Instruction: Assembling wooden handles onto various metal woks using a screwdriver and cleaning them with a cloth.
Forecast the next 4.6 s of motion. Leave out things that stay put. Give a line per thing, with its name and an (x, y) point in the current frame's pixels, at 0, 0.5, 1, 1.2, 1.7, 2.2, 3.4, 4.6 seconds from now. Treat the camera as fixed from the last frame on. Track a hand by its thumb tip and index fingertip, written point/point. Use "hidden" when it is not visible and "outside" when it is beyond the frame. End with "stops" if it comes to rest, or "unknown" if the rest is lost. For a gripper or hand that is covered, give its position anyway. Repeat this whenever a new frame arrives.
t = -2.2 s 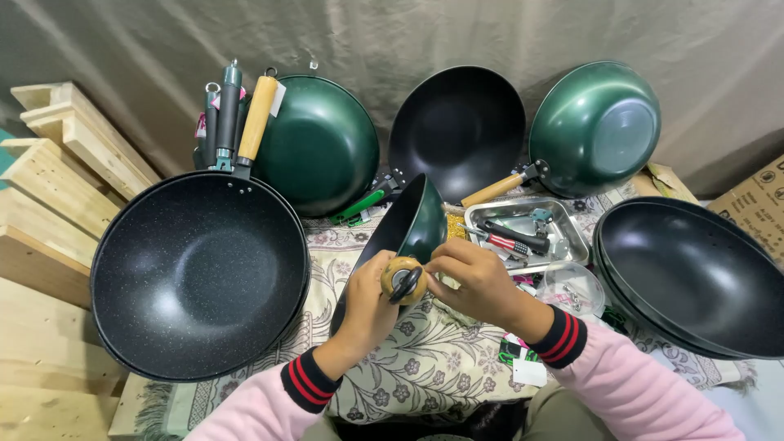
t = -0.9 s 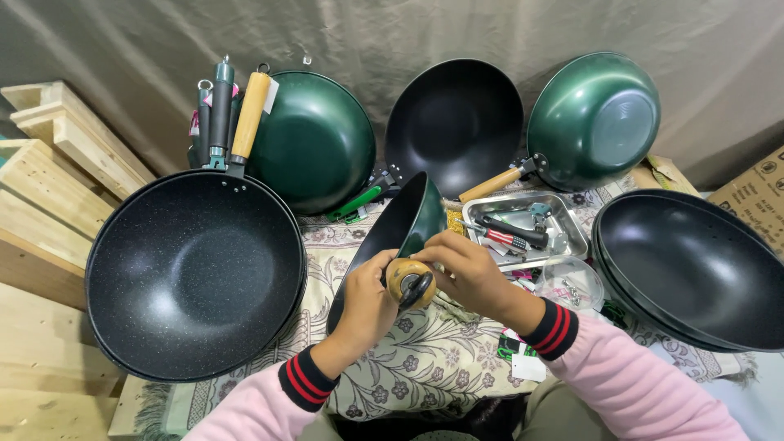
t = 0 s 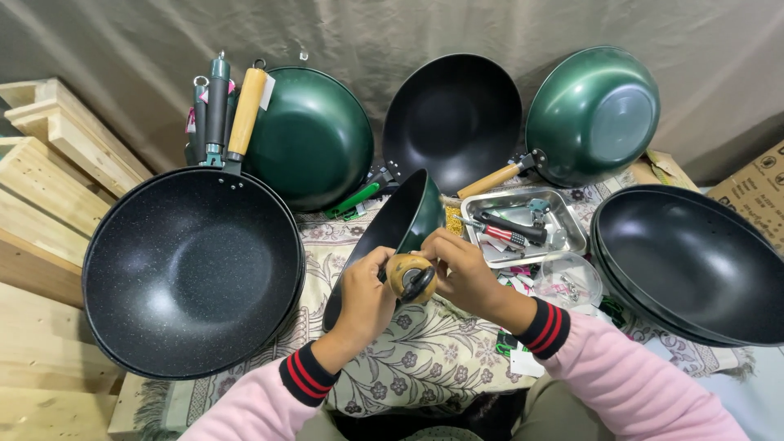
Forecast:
green wok with black interior and wooden handle: (392, 238) (389, 238) (384, 237) (385, 240) (388, 252) (396, 258) (403, 252) (373, 250)
left hand: (408, 258)/(405, 270) (407, 256)/(404, 265) (411, 255)/(406, 264) (423, 272)/(420, 258) (435, 295)/(438, 266) (451, 291)/(441, 294) (393, 239)/(388, 270) (396, 265)/(387, 272)
right hand: (412, 262)/(422, 260) (423, 257)/(418, 252) (411, 272)/(427, 258) (428, 228)/(436, 247) (449, 239)/(458, 259) (461, 236)/(468, 255) (546, 287)/(559, 279) (396, 254)/(394, 255)

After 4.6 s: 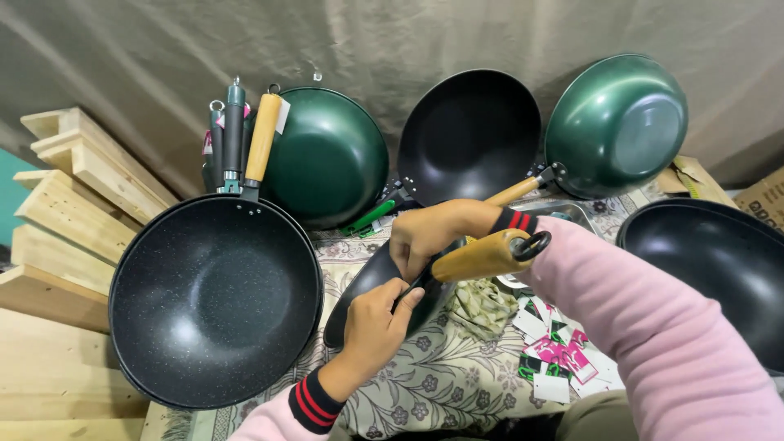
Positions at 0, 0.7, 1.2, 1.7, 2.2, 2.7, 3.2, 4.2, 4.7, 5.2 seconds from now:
left hand: (416, 293)/(407, 300) (413, 292)/(402, 303) (415, 293)/(404, 303) (414, 294)/(404, 306) (416, 293)/(404, 305) (411, 290)/(399, 309) (395, 276)/(411, 281) (399, 282)/(416, 281) stops
right hand: (415, 279)/(413, 279) (422, 274)/(413, 289) (423, 273)/(415, 286) (420, 272)/(413, 289) (423, 274)/(418, 287) (412, 265)/(424, 264) (432, 265)/(429, 256) (434, 269)/(427, 270) stops

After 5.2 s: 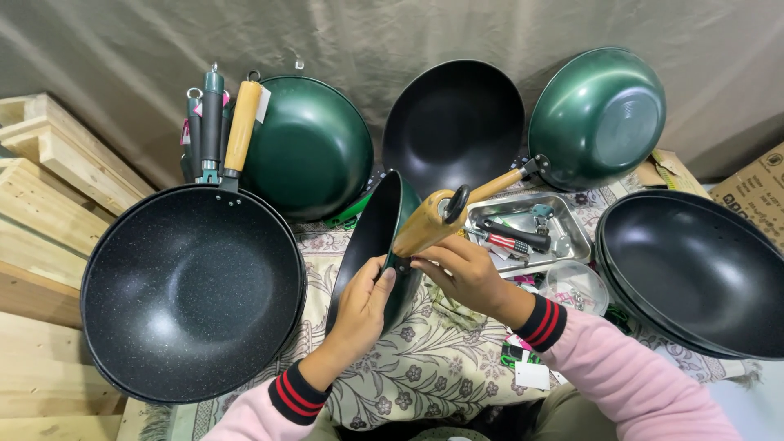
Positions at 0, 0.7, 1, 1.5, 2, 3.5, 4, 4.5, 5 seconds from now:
right hand: (417, 258)/(413, 252) (416, 261)/(417, 254) (419, 256)/(419, 253) (417, 258)/(415, 252) (419, 264)/(423, 259) (419, 256)/(416, 254) (425, 256)/(427, 244) (561, 272)/(558, 272) (578, 283)/(576, 283)

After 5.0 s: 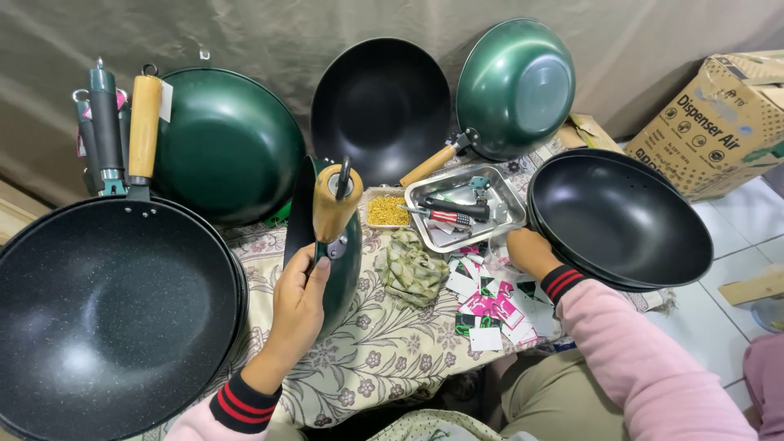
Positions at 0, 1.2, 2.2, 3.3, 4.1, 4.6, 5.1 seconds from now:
green wok with black interior and wooden handle: (328, 245) (319, 244) (312, 246) stops
left hand: (318, 256)/(339, 260) (324, 260)/(341, 264) (333, 265)/(345, 274) stops
right hand: (516, 249)/(515, 250) (506, 231)/(509, 233) (350, 258)/(344, 258) (355, 262)/(350, 255) (355, 260)/(348, 259) (348, 261)/(344, 258) (354, 259)/(354, 251)

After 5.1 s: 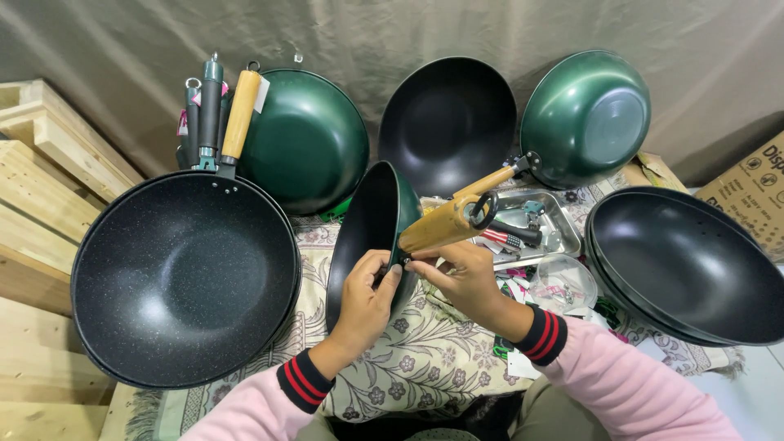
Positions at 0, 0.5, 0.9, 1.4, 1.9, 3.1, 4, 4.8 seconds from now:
green wok with black interior and wooden handle: (376, 240) (376, 241) (374, 240) (373, 240) (374, 240) (373, 242) (414, 282) (420, 311)
left hand: (396, 262)/(407, 274) (398, 264)/(407, 275) (394, 262)/(405, 275) (393, 263)/(404, 274) (395, 262)/(403, 273) (395, 263)/(405, 273) (477, 303)/(472, 261) (386, 228)/(376, 229)
right hand: (415, 261)/(417, 253) (415, 263)/(411, 258) (414, 267)/(415, 264) (415, 268)/(414, 264) (414, 260)/(409, 253) (412, 260)/(409, 259) (444, 240)/(474, 202) (460, 244)/(460, 216)

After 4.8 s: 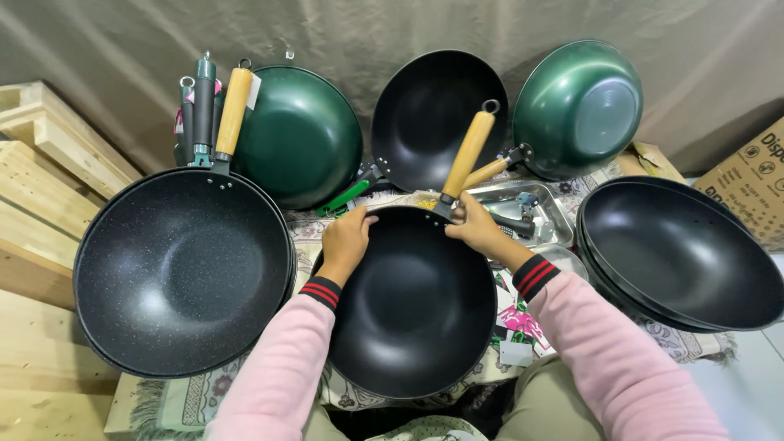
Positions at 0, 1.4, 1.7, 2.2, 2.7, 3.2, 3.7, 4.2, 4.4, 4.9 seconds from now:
screwdriver with red flag-pattern handle: hidden (478, 225) (475, 224) (440, 231) (405, 261) stops
left hand: (375, 218)/(365, 220) (356, 251)/(346, 243) (371, 248)/(362, 220) (411, 278)/(407, 263) (423, 290)/(413, 282) (417, 292)/(411, 285) (417, 293)/(411, 284) (427, 297)/(412, 280) (428, 295)/(416, 280) (422, 298)/(410, 280)
right hand: (447, 232)/(447, 205) (490, 234)/(486, 222) (486, 233)/(487, 224) (434, 241)/(440, 243) (401, 275)/(405, 275) (402, 275)/(404, 277) (401, 275)/(404, 277) (400, 273)/(408, 271) (399, 281)/(412, 280) (398, 282)/(411, 284)

